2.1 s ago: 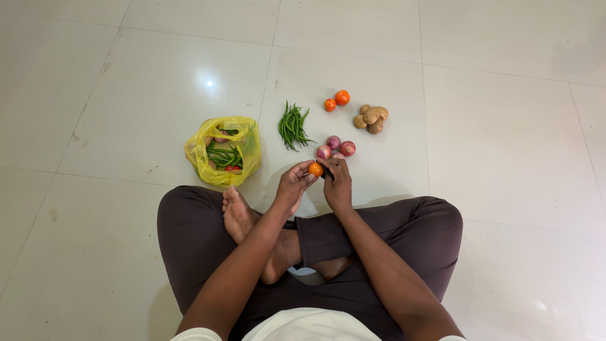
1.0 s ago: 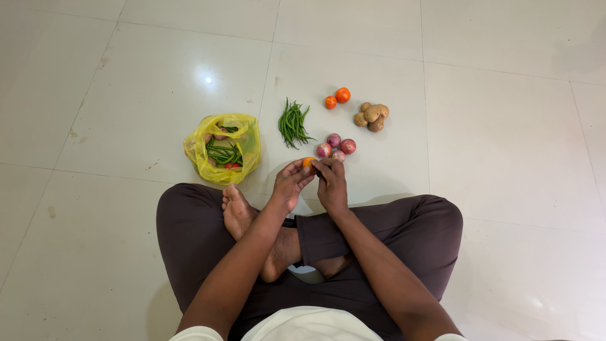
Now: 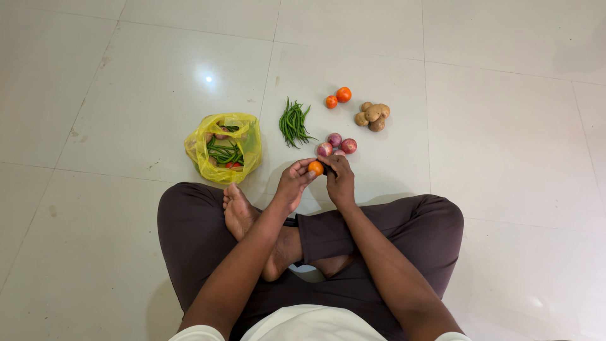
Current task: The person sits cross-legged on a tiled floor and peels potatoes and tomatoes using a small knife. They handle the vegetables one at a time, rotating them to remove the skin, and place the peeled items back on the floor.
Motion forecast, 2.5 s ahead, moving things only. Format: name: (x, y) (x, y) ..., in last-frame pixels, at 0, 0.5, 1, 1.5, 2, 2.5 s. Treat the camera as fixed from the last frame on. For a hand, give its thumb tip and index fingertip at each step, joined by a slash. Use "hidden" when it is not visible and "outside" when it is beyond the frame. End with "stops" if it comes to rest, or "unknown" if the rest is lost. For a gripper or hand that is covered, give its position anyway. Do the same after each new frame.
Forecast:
small black tool: (328, 169) (316, 173) (322, 170) (320, 171) (331, 170) (386, 127)
left hand: (314, 174)/(315, 161) (302, 164)/(307, 156) (306, 165)/(310, 156) (305, 167)/(309, 161) (310, 168)/(315, 161) (313, 168)/(316, 164)
right hand: (330, 170)/(321, 157) (320, 176)/(309, 165) (327, 171)/(319, 161) (324, 173)/(316, 163) (331, 170)/(324, 160) (374, 134)/(417, 106)

